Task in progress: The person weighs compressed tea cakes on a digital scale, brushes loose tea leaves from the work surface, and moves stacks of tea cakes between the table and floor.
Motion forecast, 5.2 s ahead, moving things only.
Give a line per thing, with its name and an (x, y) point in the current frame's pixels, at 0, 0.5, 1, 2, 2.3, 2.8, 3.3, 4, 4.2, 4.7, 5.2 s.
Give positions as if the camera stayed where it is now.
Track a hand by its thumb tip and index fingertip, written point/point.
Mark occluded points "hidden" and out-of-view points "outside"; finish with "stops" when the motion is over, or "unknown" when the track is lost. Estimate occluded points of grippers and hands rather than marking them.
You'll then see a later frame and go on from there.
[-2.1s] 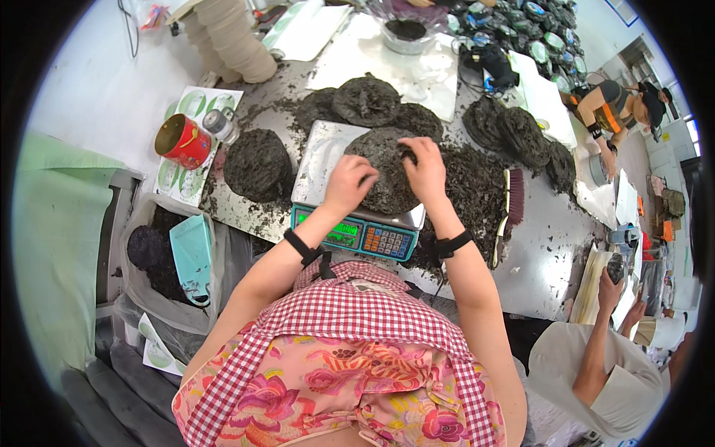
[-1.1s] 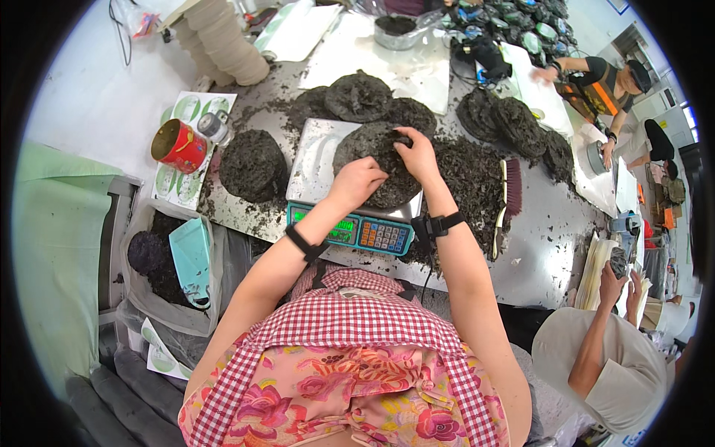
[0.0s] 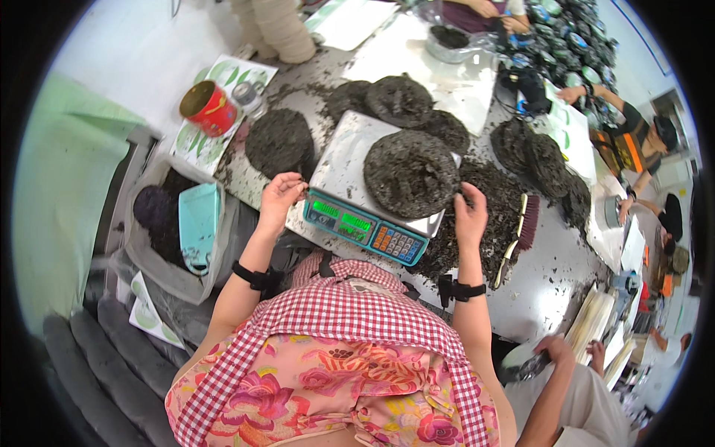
round dark tea cake: (411, 173) (411, 173) (472, 201) (426, 177) (426, 177) (426, 177) (468, 190) (585, 201) (577, 193) stops
left hand: (300, 184)/(300, 179) (325, 153)/(328, 150) (440, 159)/(441, 158) (342, 156)/(341, 152) (313, 180)/(313, 175) (354, 169)/(355, 167) (436, 164)/(437, 162) (471, 197)/(471, 194) (467, 197)/(467, 195) (478, 221)/(479, 220) (432, 219)/(436, 218)
right hand: (457, 196)/(463, 185) (457, 219)/(469, 209) (486, 224)/(491, 221) (464, 199)/(472, 193) (496, 217)/(504, 201) (491, 203)/(491, 188) (475, 220)/(484, 214) (579, 216)/(581, 228) (571, 204)/(571, 219) (538, 246)/(542, 241) (502, 218)/(508, 209)

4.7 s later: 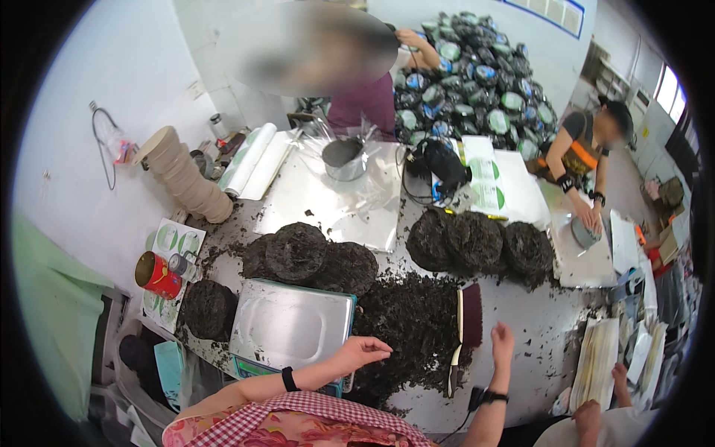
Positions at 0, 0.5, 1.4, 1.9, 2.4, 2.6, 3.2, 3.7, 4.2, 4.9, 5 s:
cream-handled brush with maroon bristles: (466, 329) (466, 329) (466, 329) (466, 329) (463, 325) (467, 320) (434, 313) (302, 179) (247, 190) (253, 216) (232, 236)
left hand: (386, 354)/(390, 351) (325, 370)/(331, 367) (142, 263)/(144, 264) (199, 307)/(206, 306) (189, 323)/(191, 320) (190, 343)/(191, 339) (183, 305)/(182, 301) (187, 264)/(176, 253) (193, 269)/(181, 254) stops
right hand: (495, 331)/(499, 323) (414, 341)/(420, 328) (273, 388)/(273, 373) (327, 396)/(333, 386) (443, 380)/(460, 374) (453, 372)/(463, 366) (421, 377)/(427, 377) (289, 211)/(293, 214) (249, 225)/(256, 221) (255, 250)/(261, 252) (243, 268)/(248, 269)

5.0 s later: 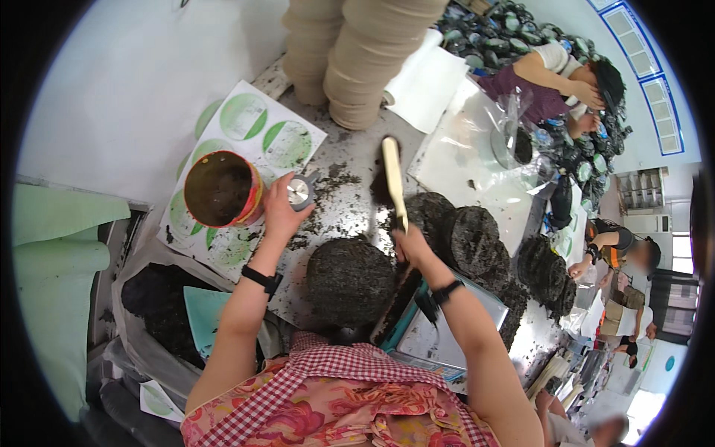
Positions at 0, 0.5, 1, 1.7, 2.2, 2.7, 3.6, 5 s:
cream-handled brush with maroon bristles: (391, 181) (337, 135) (403, 175) (376, 220) (314, 176) (366, 211) (409, 331) (443, 334)
clear bottle with grey metal lid: (297, 193) (300, 191) (321, 191) (341, 151) (408, 179) stops
left hand: (311, 206)/(294, 174) (311, 207)/(293, 176) (315, 201)/(299, 168) (336, 166)/(323, 135) (257, 247)/(244, 234) (302, 260)/(299, 246) (299, 301)/(293, 277) (295, 312)/(288, 297)
right hand: (397, 232)/(402, 235) (378, 179)/(382, 172) (416, 237)/(423, 230) (424, 268)/(427, 259) (367, 218)/(367, 205) (414, 274)/(416, 260) (395, 375)/(399, 363) (416, 392)/(421, 391)

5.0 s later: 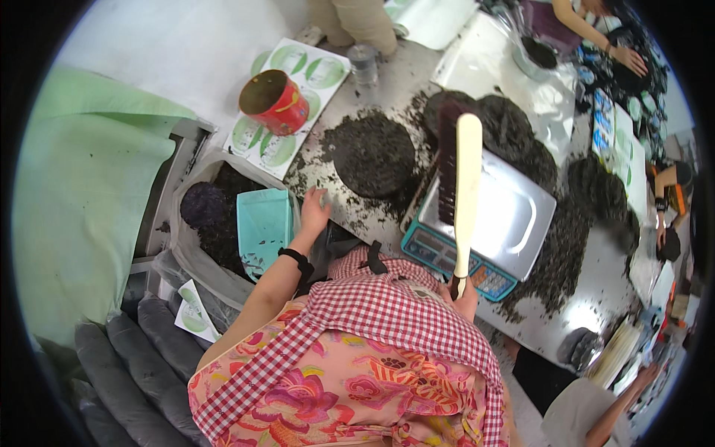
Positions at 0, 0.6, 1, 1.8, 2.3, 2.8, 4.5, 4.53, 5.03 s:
cream-handled brush with maroon bristles: (463, 190) (500, 198) (492, 170) (452, 55) (452, 78) (420, 121) (332, 170) (336, 171) (340, 130)
stack of dark tea cakes: (373, 156) (373, 156) (373, 156) (402, 160) (384, 151) (291, 153) (224, 235) (224, 234) (233, 233)
left hand: (329, 202)/(323, 188) (358, 63)/(355, 64) (353, 65)/(354, 67) (372, 172)/(348, 156) (352, 173)/(352, 167) (258, 190)/(272, 172) (210, 277)/(221, 254) (209, 277)/(221, 253) (215, 275)/(229, 253)
right hand: (443, 281)/(450, 283) (455, 290)/(461, 288) (469, 267)/(474, 267) (458, 109)/(467, 96) (470, 144)/(475, 124) (434, 183)/(442, 163) (337, 226)/(340, 235) (340, 229)/(344, 238) (330, 178)/(330, 190)

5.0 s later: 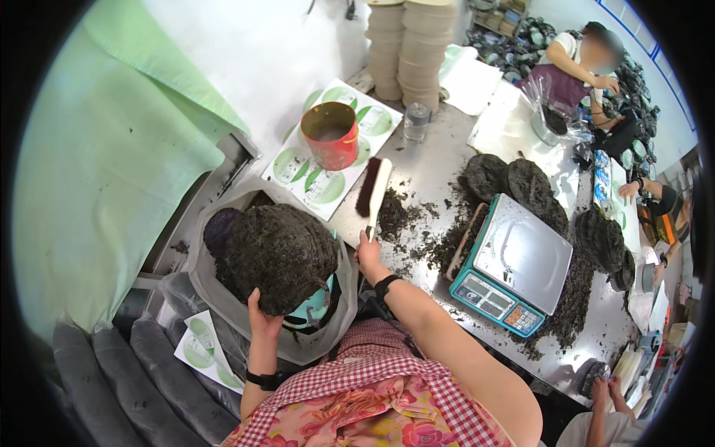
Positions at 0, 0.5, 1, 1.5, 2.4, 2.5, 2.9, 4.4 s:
cream-handled brush with maroon bristles: (375, 193) (399, 172) (393, 232) (425, 267) (399, 315) (393, 307) (412, 298) (559, 348)
stack of dark tea cakes: (279, 257) (278, 253) (307, 193) (389, 157) stops
left hand: (254, 290)/(268, 276) (254, 285)/(266, 273) (273, 222)/(290, 210) (365, 168)/(367, 172) (442, 226)/(449, 204) (446, 212)/(447, 195) (446, 250)/(452, 242) (495, 354)/(500, 345)
right hand: (362, 231)/(361, 242) (382, 196)/(377, 205) (390, 278)/(391, 288) (420, 325)/(421, 327) (413, 367)/(415, 363) (406, 360)/(407, 357) (416, 350)/(417, 349) (535, 398)/(534, 405)

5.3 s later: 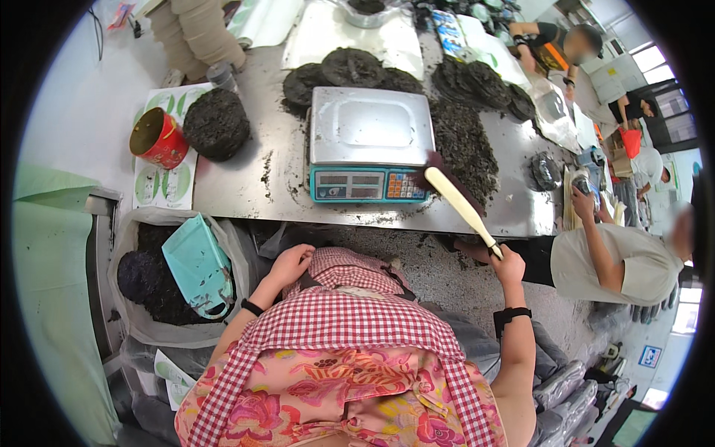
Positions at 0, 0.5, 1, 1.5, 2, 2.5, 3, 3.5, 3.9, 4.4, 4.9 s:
cream-handled brush with maroon bristles: (456, 203) (338, 147) (290, 179) (396, 225) (499, 216) (512, 189) (549, 181) (518, 175) (535, 155) (540, 146) (530, 131)
left hand: (309, 259)/(312, 248) (315, 247)/(319, 235) (257, 264)/(257, 256) (274, 262)/(275, 255) (367, 242)/(370, 233) (382, 241)/(383, 231) (389, 233)/(388, 224) (376, 239)/(374, 228) (338, 252)/(326, 248) (436, 233)/(427, 231) (433, 223)/(425, 222)
right hand: (491, 254)/(499, 254) (381, 215)/(390, 224) (341, 236)/(346, 229) (429, 261)/(434, 260) (485, 263)/(485, 267) (499, 230)/(501, 233) (532, 215)/(535, 219) (509, 210)/(510, 211) (520, 182)/(522, 184) (527, 168)/(527, 169) (523, 157)/(524, 156)

